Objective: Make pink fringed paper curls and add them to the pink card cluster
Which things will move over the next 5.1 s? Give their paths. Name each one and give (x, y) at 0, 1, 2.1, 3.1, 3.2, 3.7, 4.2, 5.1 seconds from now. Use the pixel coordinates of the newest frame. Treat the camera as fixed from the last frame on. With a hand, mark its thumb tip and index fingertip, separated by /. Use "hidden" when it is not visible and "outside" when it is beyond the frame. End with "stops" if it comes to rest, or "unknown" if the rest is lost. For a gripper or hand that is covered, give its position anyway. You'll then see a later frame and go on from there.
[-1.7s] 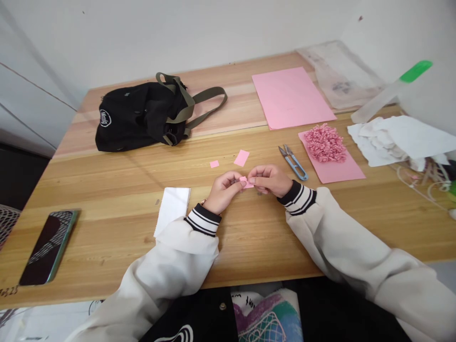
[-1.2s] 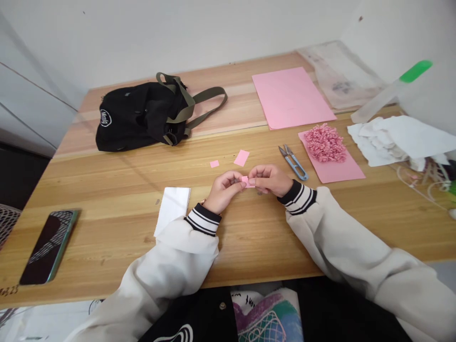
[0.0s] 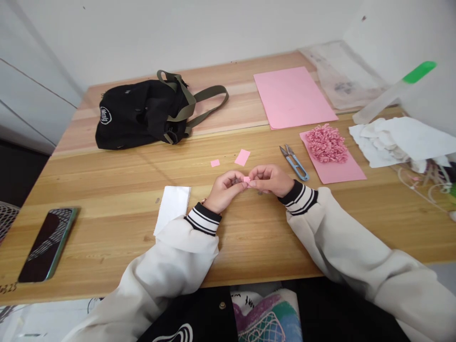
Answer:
left hand: (252, 184)/(245, 183) (250, 183)/(244, 182) (66, 233)/(44, 235) (52, 259)/(23, 260) (51, 261)/(22, 264) (46, 269)/(28, 271) (48, 269)/(26, 273) (54, 256)/(47, 244)

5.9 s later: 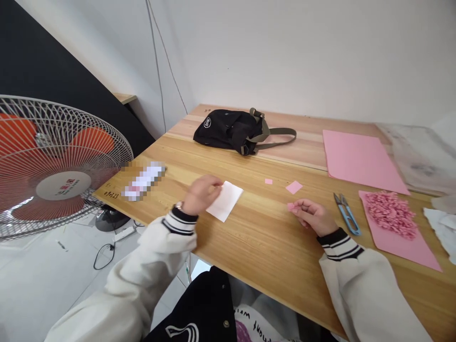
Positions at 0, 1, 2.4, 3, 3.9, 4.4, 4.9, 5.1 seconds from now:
left hand: (221, 188)/(222, 186) (291, 207)/(288, 203) (291, 210)/(289, 208) (291, 209)/(288, 208) (294, 210)/(288, 211) stops

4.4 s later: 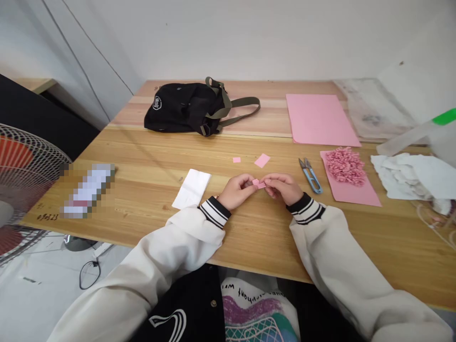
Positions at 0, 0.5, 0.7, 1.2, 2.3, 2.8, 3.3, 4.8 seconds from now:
small pink fringed paper piece: (258, 183) (258, 185) (258, 184) (258, 184) (273, 181) hidden hidden hidden
left hand: (261, 187)/(255, 189) (261, 187)/(254, 189) (261, 187)/(255, 188) (261, 187)/(255, 189) (271, 197)/(268, 200) (292, 223)/(284, 219) (337, 257)/(312, 252) (254, 189)/(252, 187)
right hand: (264, 182)/(261, 186) (263, 183)/(260, 186) (262, 183)/(260, 186) (263, 182)/(261, 186) (270, 173)/(267, 181) (259, 182)/(260, 190) (354, 67)/(379, 83) unknown

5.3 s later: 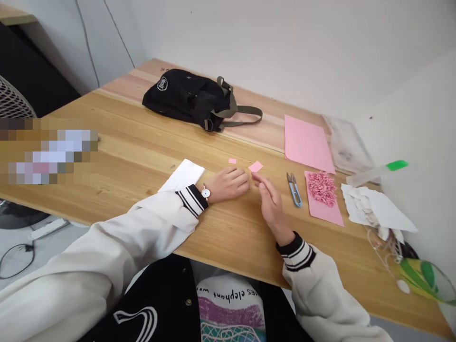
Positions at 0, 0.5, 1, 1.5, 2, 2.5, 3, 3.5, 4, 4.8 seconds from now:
right hand: (261, 186)/(253, 177) (249, 194)/(243, 183) (250, 193)/(245, 185) (252, 186)/(247, 185) (246, 190)/(245, 188) stops

